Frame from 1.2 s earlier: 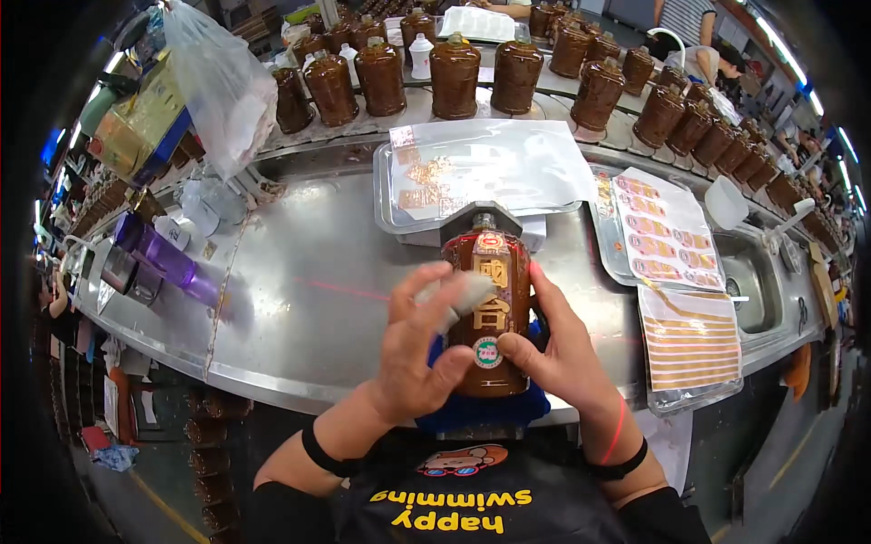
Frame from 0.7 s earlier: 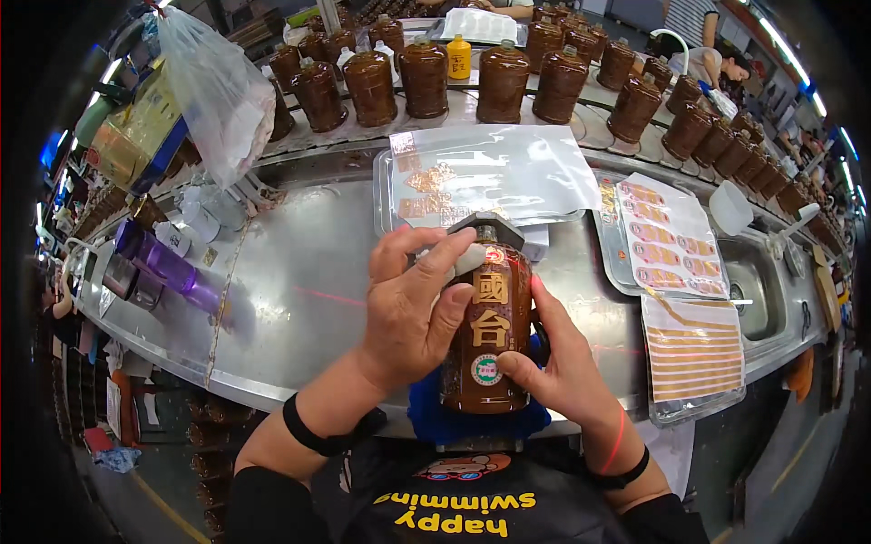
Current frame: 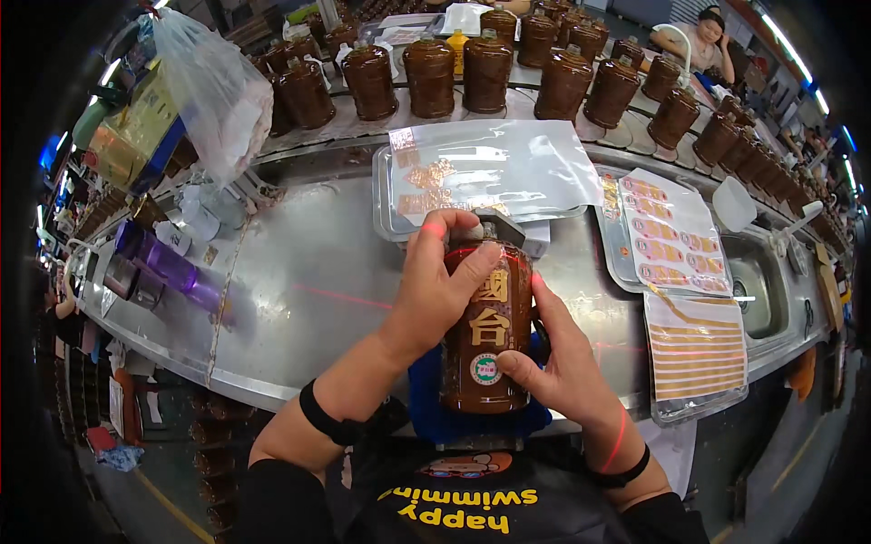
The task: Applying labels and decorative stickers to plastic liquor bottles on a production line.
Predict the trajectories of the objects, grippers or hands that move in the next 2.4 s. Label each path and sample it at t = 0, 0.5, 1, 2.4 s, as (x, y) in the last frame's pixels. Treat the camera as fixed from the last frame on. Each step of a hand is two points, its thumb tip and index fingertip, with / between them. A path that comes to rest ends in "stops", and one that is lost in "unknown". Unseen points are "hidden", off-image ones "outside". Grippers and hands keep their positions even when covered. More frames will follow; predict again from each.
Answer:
small white wiping cloth: (467, 234) (492, 273) (485, 306) (491, 289)
dark green scraper card: hidden hidden (550, 234) (577, 257)
left hand: (481, 248)/(467, 222) (514, 336)/(522, 275) (508, 360)/(513, 311) (523, 344)/(525, 289)

